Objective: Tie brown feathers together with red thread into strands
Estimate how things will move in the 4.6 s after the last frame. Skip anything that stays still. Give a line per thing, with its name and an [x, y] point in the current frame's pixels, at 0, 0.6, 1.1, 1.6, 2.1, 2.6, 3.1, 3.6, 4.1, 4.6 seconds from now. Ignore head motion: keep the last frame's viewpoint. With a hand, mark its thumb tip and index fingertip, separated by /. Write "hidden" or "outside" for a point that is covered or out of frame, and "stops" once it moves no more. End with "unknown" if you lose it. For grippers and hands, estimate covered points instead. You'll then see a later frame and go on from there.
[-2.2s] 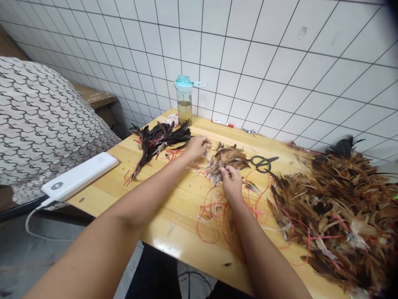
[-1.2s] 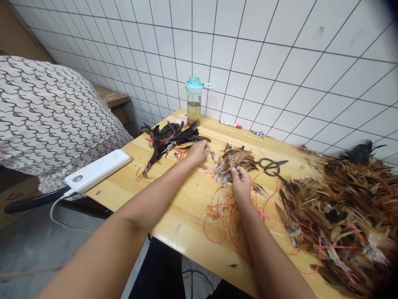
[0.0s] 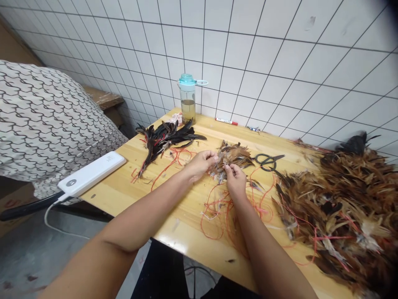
left hand: [222, 158]/[215, 161] [228, 164]/[222, 165] [225, 167]/[218, 167] [225, 166]/[218, 165] [212, 165]/[206, 167] [203, 163]/[203, 165] [198, 149]/[200, 151] [218, 161]/[217, 160] [222, 164]/[221, 165] [212, 172]/[214, 171]

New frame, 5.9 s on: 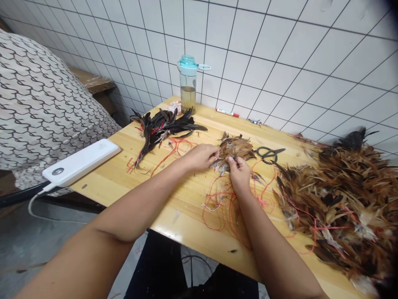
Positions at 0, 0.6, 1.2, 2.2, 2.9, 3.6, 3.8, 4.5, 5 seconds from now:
left hand: [216, 158]/[217, 161] [219, 157]/[217, 158] [211, 156]/[211, 157] [219, 154]/[219, 154] [220, 151]/[215, 153] [221, 153]/[216, 155] [210, 143]/[210, 145] [223, 156]/[219, 158] [223, 155]/[222, 155]
right hand: [229, 157]/[227, 162] [222, 161]/[224, 168] [226, 158]/[225, 163] [226, 158]/[226, 164] [226, 158]/[224, 163] [225, 158]/[227, 166] [228, 157]/[226, 162] [224, 159]/[227, 168] [223, 159]/[226, 167]

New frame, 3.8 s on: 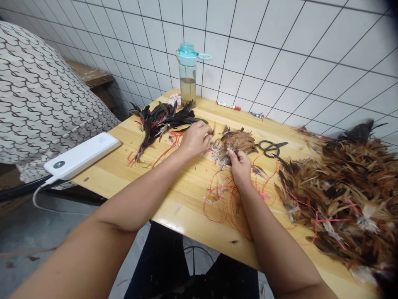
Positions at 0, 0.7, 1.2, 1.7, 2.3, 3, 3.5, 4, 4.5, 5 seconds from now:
left hand: [211, 136]/[211, 138] [224, 150]/[220, 151] [225, 148]/[224, 148] [214, 156]/[217, 155] [198, 126]/[196, 127] [187, 123]/[189, 118] [208, 148]/[208, 148] [213, 142]/[211, 140] [225, 149]/[219, 148] [226, 151]/[221, 152]
right hand: [230, 151]/[227, 156] [225, 153]/[229, 162] [224, 153]/[228, 160] [231, 149]/[230, 153] [231, 149]/[230, 155] [230, 149]/[229, 155] [229, 150]/[228, 156] [228, 151]/[227, 156] [226, 152]/[228, 160] [222, 154]/[227, 162]

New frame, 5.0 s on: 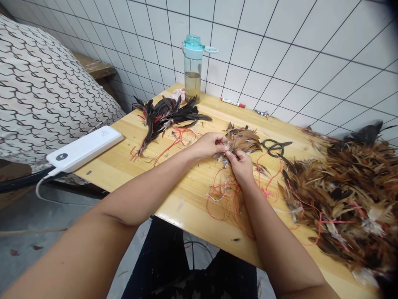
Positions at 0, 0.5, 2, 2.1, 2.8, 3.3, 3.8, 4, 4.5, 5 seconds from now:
left hand: [231, 149]/[225, 149] [228, 149]/[224, 149] [224, 146]/[220, 143] [227, 150]/[223, 146] [234, 150]/[228, 154] [230, 145]/[224, 149] stops
right hand: [227, 152]/[231, 160] [232, 148]/[236, 157] [234, 147]/[235, 154] [233, 148]/[235, 155] [230, 150]/[234, 159] [231, 150]/[234, 158] [228, 152]/[233, 161] [226, 153]/[232, 162] [229, 152]/[232, 160] [230, 150]/[230, 155]

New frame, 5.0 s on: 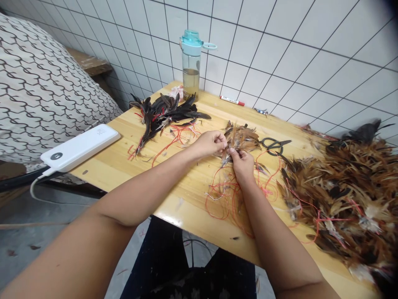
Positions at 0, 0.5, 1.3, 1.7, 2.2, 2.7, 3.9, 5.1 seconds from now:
small bunch of brown feathers: [234, 140] [234, 140] [231, 136] [230, 136] [227, 135] [232, 139] [242, 138] [235, 138]
left hand: [227, 147]/[225, 146] [224, 150]/[225, 152] [228, 142]/[225, 146] [229, 143]/[225, 146] [228, 143]/[224, 145] [225, 151]/[226, 152] [234, 153]/[228, 154] [233, 147]/[227, 149]
right hand: [229, 148]/[230, 154] [227, 152]/[232, 161] [227, 151]/[223, 152] [226, 151]/[224, 153] [230, 148]/[227, 149] [227, 151]/[227, 157] [236, 143]/[234, 147] [227, 150]/[228, 157]

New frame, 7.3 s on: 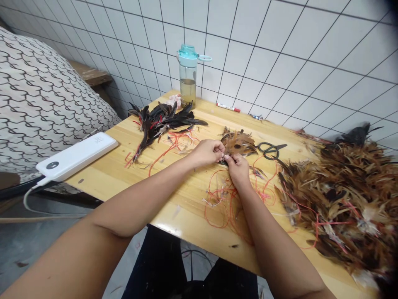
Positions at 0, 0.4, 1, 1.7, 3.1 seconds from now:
small bunch of brown feathers: [233, 147] [232, 145] [230, 146] [226, 143] [219, 138]
left hand: [223, 156]/[223, 156] [225, 154]/[223, 157] [227, 157]/[221, 155] [229, 157]/[225, 154] [227, 144]/[221, 148]

